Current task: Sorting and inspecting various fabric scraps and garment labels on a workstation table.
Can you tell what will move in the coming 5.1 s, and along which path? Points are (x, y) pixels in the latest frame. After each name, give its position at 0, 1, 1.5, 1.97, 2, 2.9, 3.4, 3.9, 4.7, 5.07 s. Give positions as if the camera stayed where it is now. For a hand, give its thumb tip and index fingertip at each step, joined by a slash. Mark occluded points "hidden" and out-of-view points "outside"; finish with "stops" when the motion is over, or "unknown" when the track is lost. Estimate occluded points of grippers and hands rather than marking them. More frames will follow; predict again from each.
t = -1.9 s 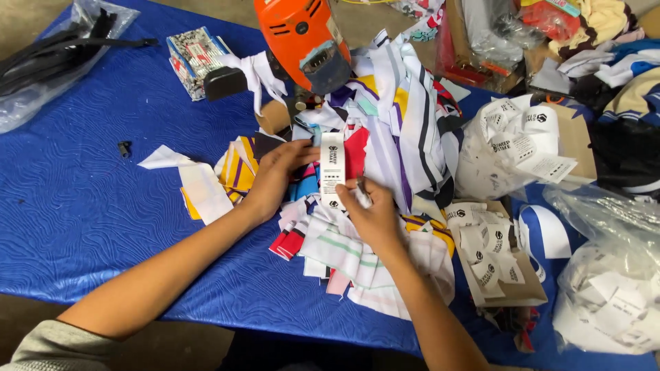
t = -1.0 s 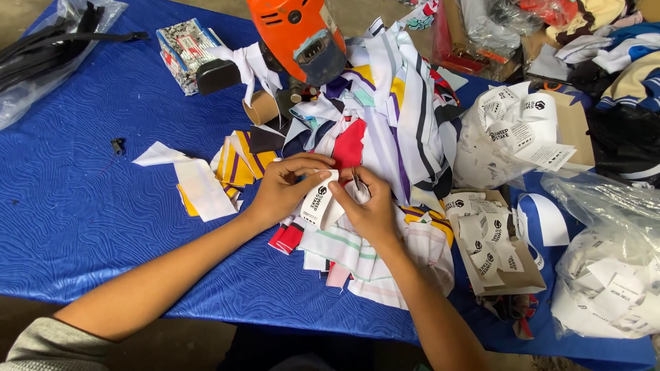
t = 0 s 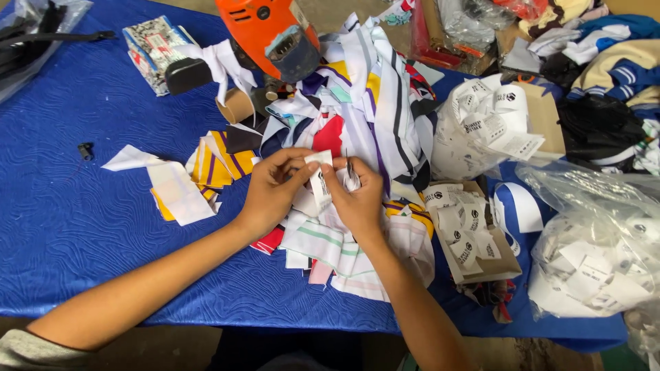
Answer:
white printed garment label: (321, 179) (446, 196) (453, 175) stops
shallow cardboard box of labels: (469, 233) (469, 233) (469, 233) (469, 233) (469, 233) (469, 233) (469, 233) (484, 227) (476, 224) (476, 229)
large scissors with cloth-wrapped handles: (491, 294) (491, 294) (491, 294) (491, 294) (491, 294) (491, 294) (491, 294) (491, 294) (491, 294) (489, 265)
left hand: (318, 164)/(318, 154) (463, 179)/(467, 171) (436, 187)/(438, 185) (438, 194)/(430, 193) (438, 194)/(429, 193) (444, 200)/(457, 187) (451, 199)/(452, 198) (447, 221)/(456, 199) (461, 269)/(463, 266) (444, 273)/(451, 264)
right hand: (323, 165)/(328, 166) (471, 180)/(480, 174) (489, 165)/(493, 162) (491, 161)/(498, 165) (492, 161)/(498, 168) (479, 210)/(499, 199) (513, 183)/(525, 179) (451, 255)/(476, 232) (466, 274)/(518, 266) (455, 275)/(515, 265)

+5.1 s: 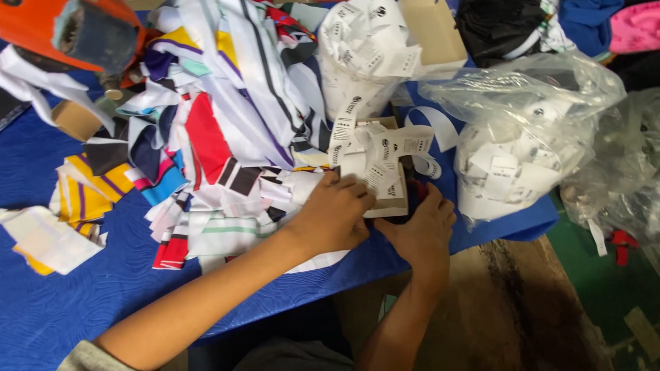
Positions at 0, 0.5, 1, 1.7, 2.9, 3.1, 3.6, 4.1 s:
shallow cardboard box of labels: (375, 168) (383, 167) (380, 166) (380, 167) (373, 169) (372, 169) (368, 169) (351, 176)
large scissors with cloth-wrapped handles: (412, 194) (469, 193) (481, 197) (431, 170) (427, 174) (423, 171) (420, 168) (420, 178)
left hand: (360, 223)/(366, 211) (364, 224)/(378, 206) (376, 225)/(386, 201) (395, 221)/(382, 183) (382, 217)/(374, 177) (385, 217)/(379, 173) (387, 212)/(377, 171) (312, 231)/(307, 181)
right hand: (374, 220)/(429, 187) (397, 234)/(444, 197) (424, 262)/(461, 210) (401, 217)/(438, 179) (421, 219)/(429, 197) (416, 220)/(416, 200) (414, 224)/(408, 209) (341, 222)/(348, 212)

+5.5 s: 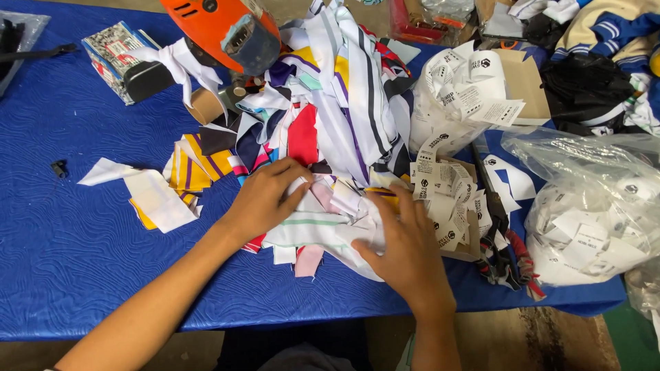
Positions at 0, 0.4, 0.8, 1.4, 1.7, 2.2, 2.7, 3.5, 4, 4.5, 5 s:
white fabric strip with black stripe: (369, 91) (369, 91) (369, 91) (369, 91) (369, 91) (310, 141) (333, 155) (331, 153) (362, 134) (359, 148) (294, 95)
small white fabric scrap: (351, 201) (408, 162) (382, 197) hidden hidden hidden hidden hidden hidden hidden hidden
red fabric scrap with striped cuff: (303, 136) (303, 136) (303, 136) (304, 157) (308, 185) (308, 185) hidden hidden hidden hidden hidden
left hand: (309, 183)/(313, 179) (313, 184)/(322, 178) (281, 159)/(265, 139) (297, 137)/(284, 128) (336, 132)/(326, 133) (283, 122)/(294, 124) (327, 160)/(328, 159) (310, 146)/(323, 152) (305, 153)/(316, 141) (284, 132)/(281, 183) (232, 19)/(249, 81)
right hand: (356, 242)/(370, 195) (407, 166)/(413, 171) (377, 152)/(396, 134) (346, 148)/(350, 136) (339, 150)/(343, 137) (303, 195)/(297, 169) (356, 132)/(347, 163) (334, 152)/(349, 110) (411, 115)/(421, 96) (454, 127)/(458, 94) (302, 183)/(292, 172)

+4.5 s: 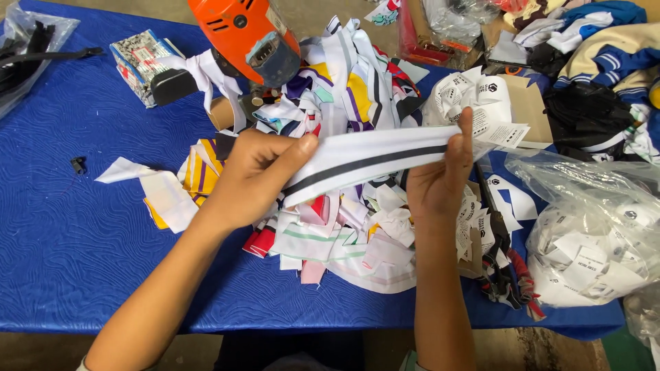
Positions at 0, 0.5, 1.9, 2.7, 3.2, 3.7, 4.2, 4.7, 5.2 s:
white fabric strip with black stripe: (369, 160) (312, 106) (348, 180) (334, 230) (322, 171) (358, 130) (347, 116) (343, 184) (337, 176)
left hand: (306, 141)/(299, 189) (272, 37)/(279, 92) (363, 193)/(342, 203) (313, 239)/(329, 238) (319, 153)/(331, 134) (390, 77)/(397, 0) (346, 7)/(328, 28) (338, 111)/(318, 122) (336, 130)/(341, 134)
right hand: (462, 145)/(467, 114) (315, 191)/(306, 179) (365, 140)/(349, 141) (432, 130)/(439, 116) (336, 166)/(343, 146) (355, 163)/(343, 142) (346, 161)/(359, 191) (340, 148)/(332, 169) (345, 161)/(337, 176)

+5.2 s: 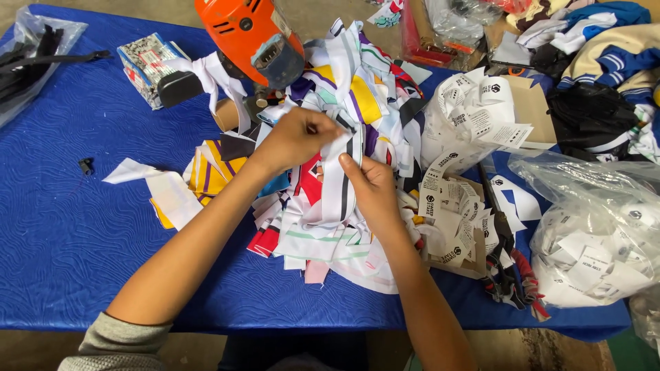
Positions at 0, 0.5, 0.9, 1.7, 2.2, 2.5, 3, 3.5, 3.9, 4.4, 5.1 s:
white fabric strip with black stripe: (339, 175) (322, 147) (359, 153) (347, 152) (339, 145) (341, 140) (323, 131) (314, 121) (343, 171) (320, 182) (331, 141)
left hand: (338, 130)/(343, 134) (304, 62)/(310, 78) (352, 141)/(350, 146) (356, 118)/(350, 113) (338, 97)/(337, 99) (337, 85)/(331, 91) (292, 62)/(295, 53) (277, 57)/(278, 43) (316, 139)/(311, 120) (359, 156)/(376, 150) (355, 103)/(366, 106)
right hand: (347, 160)/(339, 176) (326, 170)/(316, 178) (390, 147)/(380, 136) (356, 154)/(349, 174) (357, 154)/(350, 178) (356, 153)/(351, 168) (339, 172)/(321, 160) (336, 168)/(325, 156) (350, 159)/(344, 172) (349, 188)/(358, 190) (373, 99)/(371, 98)

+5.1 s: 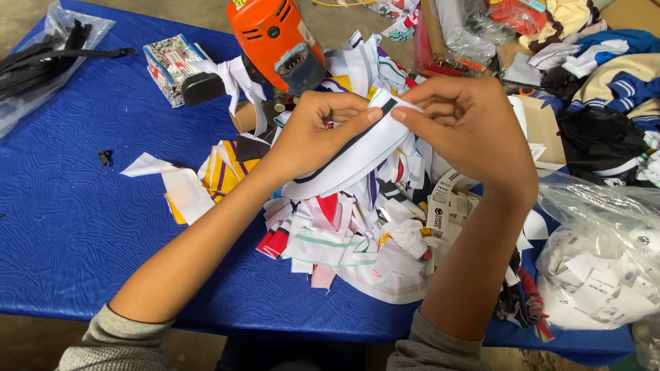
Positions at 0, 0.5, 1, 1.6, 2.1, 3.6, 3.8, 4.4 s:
white fabric strip with black stripe: (353, 149) (360, 130) (350, 141) (340, 183) (343, 188) (334, 190) stops
left hand: (379, 114)/(389, 118) (370, 100)/(372, 116) (350, 99)/(359, 105) (334, 174)/(342, 174) (335, 184)/(343, 185) (327, 168)/(330, 165) stops
right hand: (396, 112)/(394, 110) (392, 87)/(391, 85) (380, 87)/(351, 89) (359, 160)/(351, 159) (359, 162)/(355, 175) (346, 171)/(344, 169) (347, 168)/(344, 175) (353, 168)/(348, 171)

